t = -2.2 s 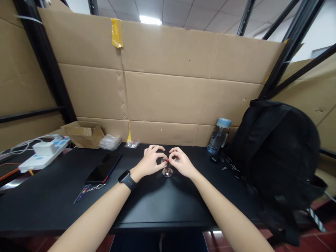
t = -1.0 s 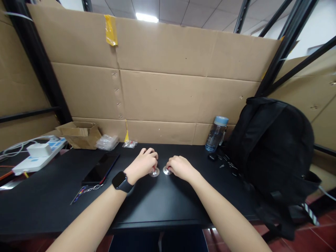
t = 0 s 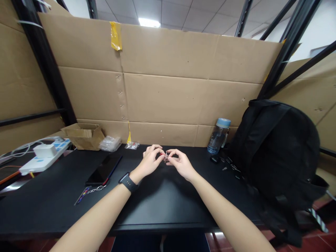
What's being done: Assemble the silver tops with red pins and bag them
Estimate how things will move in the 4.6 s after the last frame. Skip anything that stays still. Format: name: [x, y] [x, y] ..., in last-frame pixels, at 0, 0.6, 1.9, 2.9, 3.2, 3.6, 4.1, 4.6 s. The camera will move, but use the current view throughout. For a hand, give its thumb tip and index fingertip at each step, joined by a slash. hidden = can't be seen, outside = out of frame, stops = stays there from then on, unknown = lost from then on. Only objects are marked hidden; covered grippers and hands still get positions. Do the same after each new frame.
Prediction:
silver top with red pin: [166, 157] [166, 159] [168, 159] [173, 154] [172, 154] [173, 155] [178, 153] [175, 162]
silver top with red pin: [167, 157] [167, 159] [169, 159] [174, 154] [174, 154] [174, 155] [179, 153] [176, 161]
small clear plastic bag: hidden hidden hidden [105, 135] [110, 143] [104, 133] [167, 161] [165, 162]
right hand: [168, 158]/[170, 158] [165, 166]/[167, 154] [167, 165]/[168, 154] [172, 161]/[172, 151] [172, 160]/[173, 151] [172, 160]/[173, 150] [177, 157]/[178, 148] [176, 168]/[175, 160]

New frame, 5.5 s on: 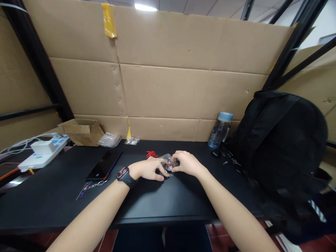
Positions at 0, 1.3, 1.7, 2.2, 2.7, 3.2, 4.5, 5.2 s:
small clear plastic bag: [167, 162] [167, 165] [169, 154] [170, 161] [168, 161] [152, 142] [142, 141] [142, 141]
silver top disc: hidden hidden hidden hidden hidden [179, 158] [179, 157] [173, 152]
left hand: [163, 180]/[170, 178] [161, 164]/[161, 164] [161, 157]/[160, 157] [161, 163]/[167, 160] [164, 164]/[167, 162] [148, 142]/[147, 139] [153, 159]/[151, 160] [164, 157]/[164, 156]
right hand: [173, 172]/[173, 164] [171, 163]/[169, 162] [176, 156]/[173, 151] [178, 161]/[172, 161] [172, 163]/[170, 163] [179, 153]/[178, 146] [181, 160]/[179, 155] [174, 158]/[175, 149]

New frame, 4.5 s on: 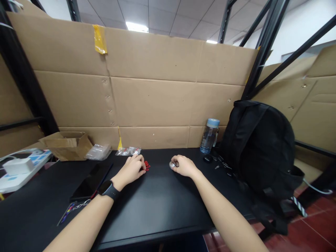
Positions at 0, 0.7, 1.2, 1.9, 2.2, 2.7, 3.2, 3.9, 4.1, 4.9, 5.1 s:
silver top disc: [173, 165] [167, 161] [162, 160] [159, 165] stops
left hand: [146, 170]/[145, 171] [157, 166]/[157, 165] [160, 168]/[159, 168] [155, 162]/[157, 163] stops
right hand: [175, 168]/[173, 163] [168, 167]/[168, 157] [163, 166]/[165, 156] [159, 172]/[163, 162] [159, 171]/[163, 162] stops

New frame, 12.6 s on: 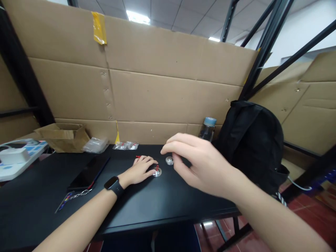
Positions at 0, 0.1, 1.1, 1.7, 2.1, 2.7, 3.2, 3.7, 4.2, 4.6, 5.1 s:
silver top disc: [170, 160] [170, 160] [170, 160] [169, 159] [169, 160] [169, 160] [165, 152] [155, 155] [152, 157] [151, 155] [154, 157]
right hand: [175, 159]/[161, 156] [171, 162]/[164, 154] [172, 165]/[168, 158] [172, 165]/[169, 158] [171, 165]/[169, 158] [171, 165]/[169, 158] [166, 159]/[165, 150] [155, 161]/[156, 149] [151, 164]/[153, 152] [150, 164]/[153, 152] [156, 156]/[155, 159]

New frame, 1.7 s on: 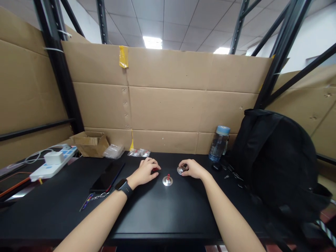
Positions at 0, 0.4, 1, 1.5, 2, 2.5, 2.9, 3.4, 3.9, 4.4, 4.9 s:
silver top disc: [181, 169] [180, 170] [180, 169] [177, 162] [167, 163] [164, 165] [163, 164] [166, 166] [165, 172] [159, 181] [161, 184]
small red pin: hidden hidden hidden [160, 167] [164, 165] [162, 166] [162, 164] [164, 166] [164, 169] [161, 175] [162, 179]
left hand: [158, 174]/[160, 171] [158, 174]/[161, 171] [157, 172]/[158, 171] [159, 167]/[159, 169] [163, 164]/[163, 165] [161, 165]/[163, 166] [161, 165]/[163, 166] [164, 165]/[164, 167] [165, 172]/[166, 171] [162, 178]/[162, 177] [164, 182]/[163, 181]
right hand: [183, 176]/[180, 168] [182, 176]/[180, 168] [182, 175]/[180, 168] [177, 168]/[176, 160] [166, 170]/[167, 158] [163, 173]/[164, 160] [162, 173]/[165, 160] [167, 165]/[166, 168] [168, 169]/[168, 171] [169, 181]/[166, 179] [172, 181]/[168, 182]

